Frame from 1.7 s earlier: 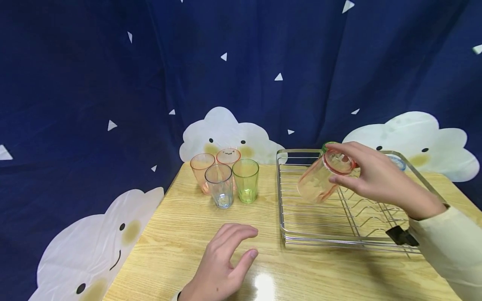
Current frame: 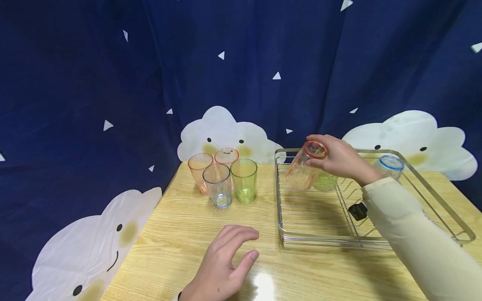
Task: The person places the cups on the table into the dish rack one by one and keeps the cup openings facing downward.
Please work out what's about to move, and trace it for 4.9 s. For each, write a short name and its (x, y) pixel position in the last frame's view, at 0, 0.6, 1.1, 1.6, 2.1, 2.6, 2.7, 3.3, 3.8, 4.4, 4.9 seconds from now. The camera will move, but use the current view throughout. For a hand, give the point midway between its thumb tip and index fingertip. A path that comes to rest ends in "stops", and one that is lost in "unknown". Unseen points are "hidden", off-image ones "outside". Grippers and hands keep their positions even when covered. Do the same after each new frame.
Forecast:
right hand: (309, 151) (313, 158) (311, 160) (308, 161) (310, 161) (309, 158) (309, 158) (308, 160) (311, 161) (316, 174) (323, 187)

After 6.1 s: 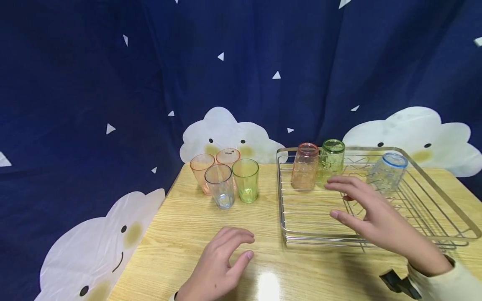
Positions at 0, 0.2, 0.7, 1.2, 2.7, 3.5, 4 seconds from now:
left hand: (255, 247) (255, 246) (249, 236) (239, 225) (226, 194) (223, 189) (221, 185)
right hand: (329, 199) (331, 200) (331, 202) (333, 203) (335, 206) (338, 207) (339, 207)

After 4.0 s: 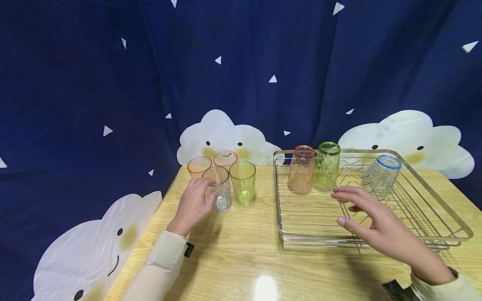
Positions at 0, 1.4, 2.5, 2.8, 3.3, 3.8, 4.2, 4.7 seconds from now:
gray-blue translucent cup: (218, 188) (216, 194) (213, 196) (215, 199) (217, 198) (217, 200) (218, 199) (222, 198)
left hand: (218, 187) (225, 205) (220, 205) (219, 205) (221, 205) (221, 208) (223, 209) (225, 209)

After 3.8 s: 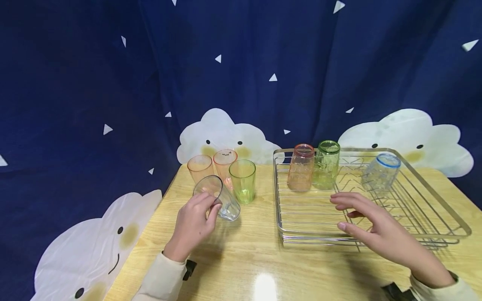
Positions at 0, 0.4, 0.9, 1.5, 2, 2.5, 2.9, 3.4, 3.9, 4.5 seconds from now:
gray-blue translucent cup: (218, 198) (219, 197) (222, 196) (232, 193) (245, 198) (262, 205) (277, 218) (289, 230) (298, 226) (303, 221)
left hand: (221, 206) (223, 208) (225, 208) (232, 208) (242, 218) (256, 230) (268, 245) (276, 259) (278, 249) (278, 242)
right hand: (335, 212) (335, 213) (334, 214) (334, 216) (331, 219) (327, 221) (322, 222) (322, 230) (323, 229) (330, 219)

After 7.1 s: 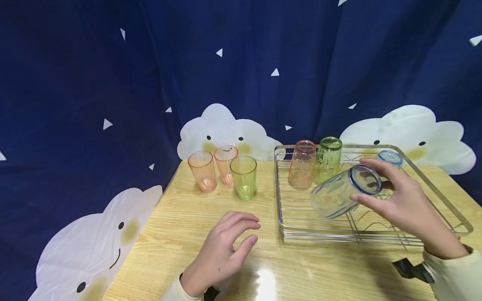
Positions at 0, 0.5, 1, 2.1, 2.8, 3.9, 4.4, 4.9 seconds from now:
gray-blue translucent cup: (345, 191) (349, 194) (348, 187) (340, 185) (336, 185) (333, 186) (332, 178) (333, 178)
right hand: (357, 179) (354, 180) (354, 172) (341, 169) (339, 174) (337, 175) (338, 168) (339, 169)

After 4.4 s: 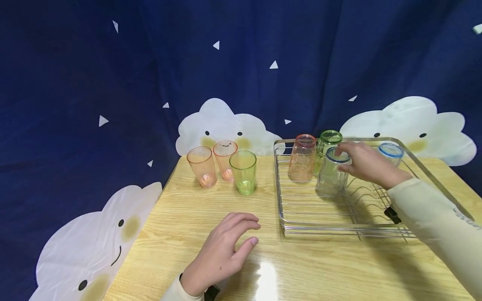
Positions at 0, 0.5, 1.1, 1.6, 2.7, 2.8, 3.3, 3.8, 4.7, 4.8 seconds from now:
left hand: (261, 233) (262, 233) (262, 232) (260, 232) (258, 216) (258, 213) (256, 202) (252, 193) (250, 174) (250, 173)
right hand: (338, 162) (340, 164) (354, 166) (352, 177) (351, 205) (352, 207) (355, 211) (350, 212) (344, 215) (344, 215)

